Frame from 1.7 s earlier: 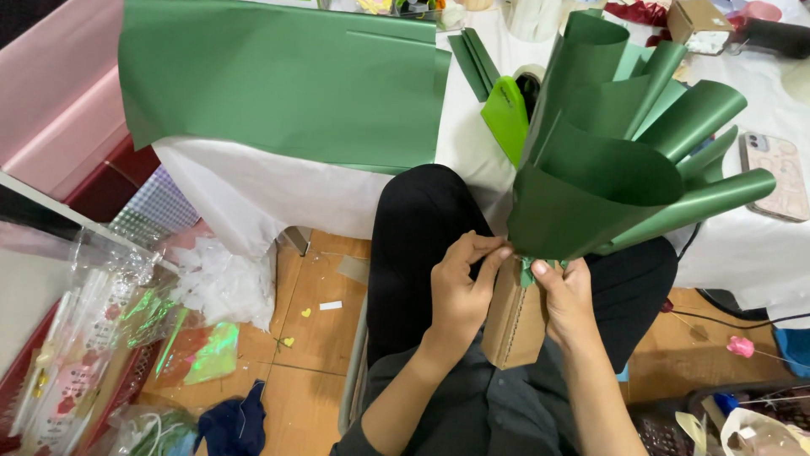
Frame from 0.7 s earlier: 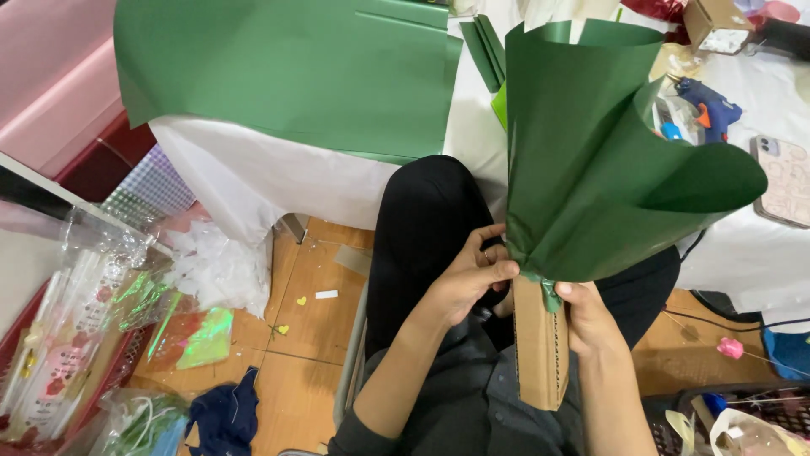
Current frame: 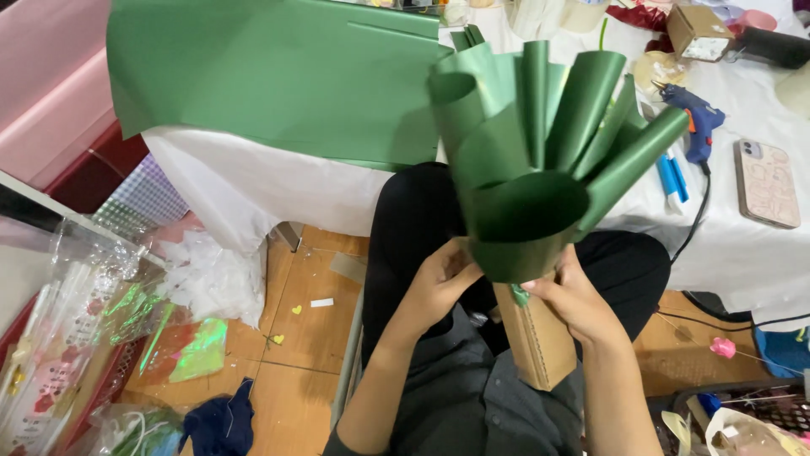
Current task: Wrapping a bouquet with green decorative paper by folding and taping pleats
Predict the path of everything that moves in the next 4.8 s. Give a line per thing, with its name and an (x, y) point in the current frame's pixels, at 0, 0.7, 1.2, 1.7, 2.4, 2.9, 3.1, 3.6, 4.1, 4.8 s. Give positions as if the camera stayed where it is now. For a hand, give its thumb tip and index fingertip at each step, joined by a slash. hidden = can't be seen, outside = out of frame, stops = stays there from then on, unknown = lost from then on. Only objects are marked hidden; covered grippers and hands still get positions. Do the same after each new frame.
green paper bouquet wrap with cardboard handle: (525, 196) (376, 174) (343, 149) (345, 148) (360, 146) (364, 148) (364, 147) (364, 148) (353, 145) (353, 148)
strip of clear tape: hidden hidden hidden hidden hidden (562, 117) (579, 128) (566, 158) (496, 212) (420, 222)
left hand: (499, 262)/(498, 248) (459, 307)/(455, 259) (420, 201)/(412, 211) (415, 198)/(404, 205) (407, 228)/(408, 209) (412, 236)/(410, 216) (412, 235)/(411, 216) (414, 229)/(410, 216) (413, 225)/(433, 175) (397, 217)/(413, 196)
right hand: (529, 285)/(542, 234) (439, 222)/(442, 165) (436, 212)/(420, 174) (429, 205)/(422, 194) (570, 115)/(579, 102) (571, 112)/(589, 82) (603, 145)/(615, 113) (566, 165)/(575, 168) (513, 212)/(504, 214) (427, 223)/(422, 212)

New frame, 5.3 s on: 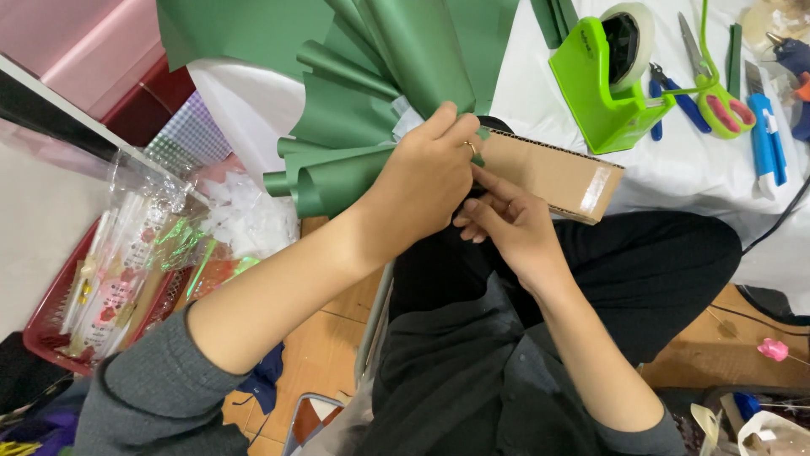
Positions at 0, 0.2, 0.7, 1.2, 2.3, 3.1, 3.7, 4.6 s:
green paper bouquet wrap with cardboard handle: (411, 95) (408, 89) (404, 92) (400, 94) (396, 93) (388, 88) (381, 98) (387, 112)
strip of clear tape: (463, 203) (451, 209) (456, 196) (459, 184) hidden hidden hidden hidden
left hand: (462, 176)/(453, 176) (448, 168)/(446, 157) (438, 166)/(445, 160) (450, 171)/(445, 163) (444, 144)/(452, 140) (475, 156)/(446, 138) (455, 172)/(447, 151) (449, 186)/(443, 162)
right hand: (467, 203)/(468, 172) (458, 219)/(475, 181) (461, 212)/(488, 187) (459, 185)/(478, 180) (465, 176)/(478, 167) (474, 163)/(481, 163) (487, 155)/(499, 152) (501, 122)/(501, 123)

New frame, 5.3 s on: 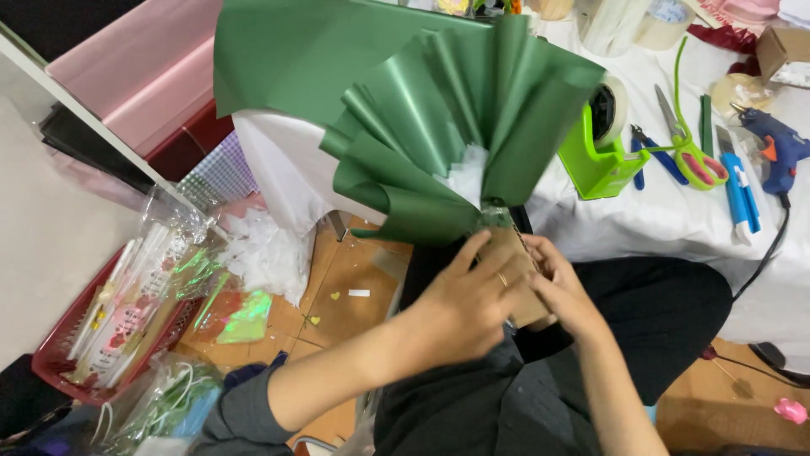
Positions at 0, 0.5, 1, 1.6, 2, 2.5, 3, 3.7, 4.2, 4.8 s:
green paper bouquet wrap with cardboard handle: (466, 165) (622, 219) (641, 330) (645, 348) (621, 319) (643, 328) (544, 246) (512, 207) (547, 156) (760, 84)
left hand: (499, 312)/(523, 281) (559, 279)/(554, 273) (561, 341)/(554, 287) (568, 368)/(564, 332) (572, 351)/(558, 320) (571, 359)/(558, 318) (510, 298)/(502, 267) (487, 271)/(478, 239) (546, 233)/(531, 203) (495, 225)/(511, 214)
right hand: (517, 275)/(517, 238) (527, 323)/(537, 303) outside/(777, 366) (711, 288)/(727, 297) (663, 348)/(655, 299) (687, 313)/(679, 301) unknown

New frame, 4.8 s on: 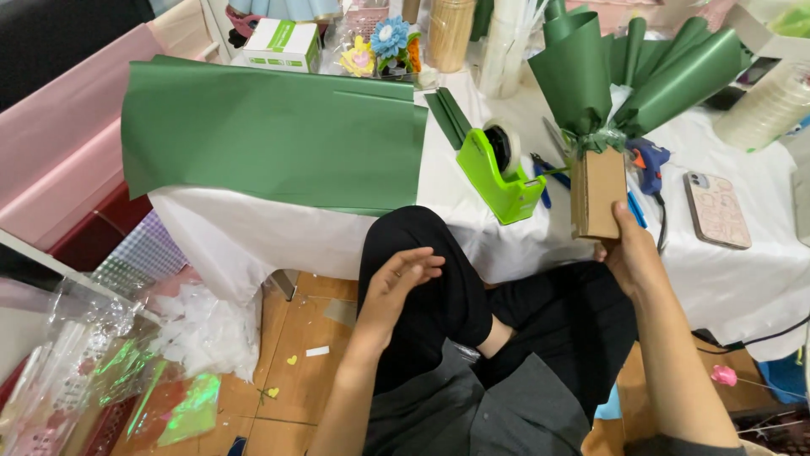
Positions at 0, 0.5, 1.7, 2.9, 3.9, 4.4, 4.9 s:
green paper bouquet wrap with cardboard handle: (607, 114) (654, 214) stops
small folded green paper sheet: hidden hidden (517, 302) (656, 381) (692, 424) stops
left hand: (419, 265)/(432, 252) (338, 231)/(340, 220) (557, 296)/(545, 310) (616, 365)/(616, 372) (647, 417)/(653, 402) stops
right hand: (618, 199)/(600, 210) (614, 214)/(606, 229) (596, 338)/(525, 312) (652, 431)/(649, 395) outside/(731, 447) stops

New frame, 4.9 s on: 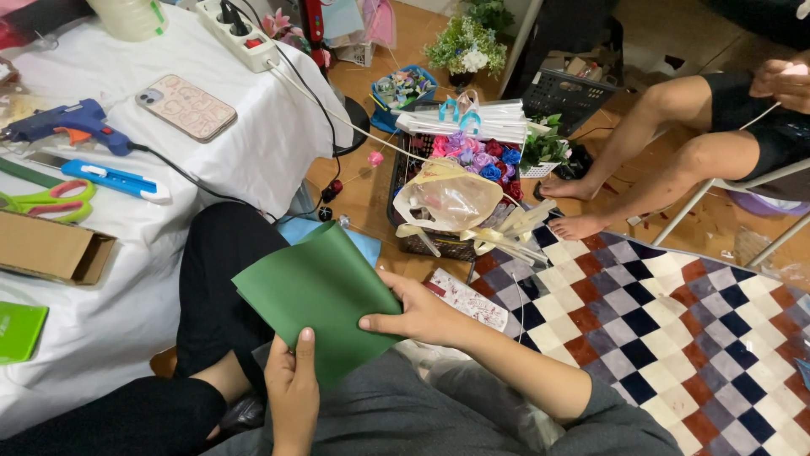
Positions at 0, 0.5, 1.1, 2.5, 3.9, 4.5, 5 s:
small folded green paper sheet: (319, 300) (318, 303) (318, 301) (325, 304) (322, 307) (345, 303) (342, 305)
left hand: (304, 332)/(307, 310) (304, 333)/(307, 310) (305, 334)/(308, 310) (322, 336)/(329, 316) (316, 332)/(331, 323) (323, 325)/(340, 336) (317, 330)/(328, 346)
right hand: (361, 323)/(343, 286) (359, 324)/(343, 287) (360, 318)/(345, 282) (364, 310)/(350, 269) (358, 319)/(346, 286) (363, 311)/(356, 275) (361, 309)/(355, 274)

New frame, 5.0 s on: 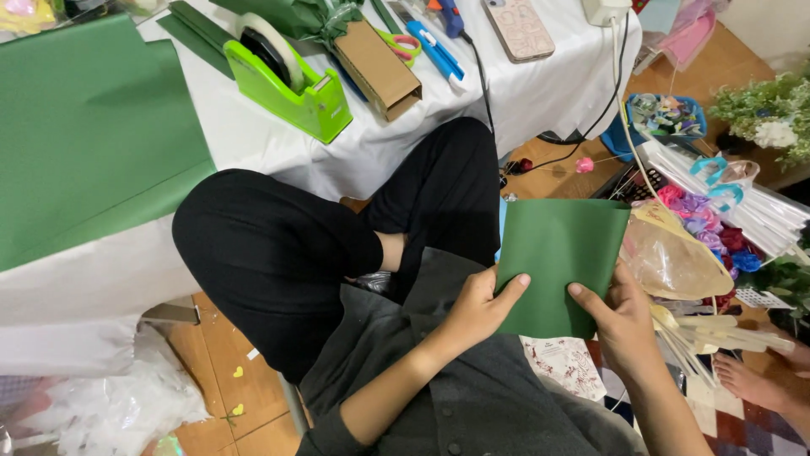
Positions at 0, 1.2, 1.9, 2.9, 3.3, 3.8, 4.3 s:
small folded green paper sheet: (559, 267) (561, 265) (317, 231) (165, 226) (181, 224) (208, 219) (222, 220)
blue utility knife: (434, 49) (434, 49) (434, 49) (427, 205) (329, 260) (312, 243) (328, 251)
left hand: (532, 270)/(527, 289) (522, 273)/(535, 268) (294, 261)/(312, 265) (153, 267)/(166, 246) (161, 263)/(192, 253) (179, 253)/(200, 248) (189, 251)/(220, 258)
right hand: (567, 282)/(583, 251) (575, 286)/(589, 243) (496, 238)/(486, 211) (420, 208)/(413, 161) (337, 275)/(320, 234) (314, 254)/(301, 214) (332, 263)/(317, 226)

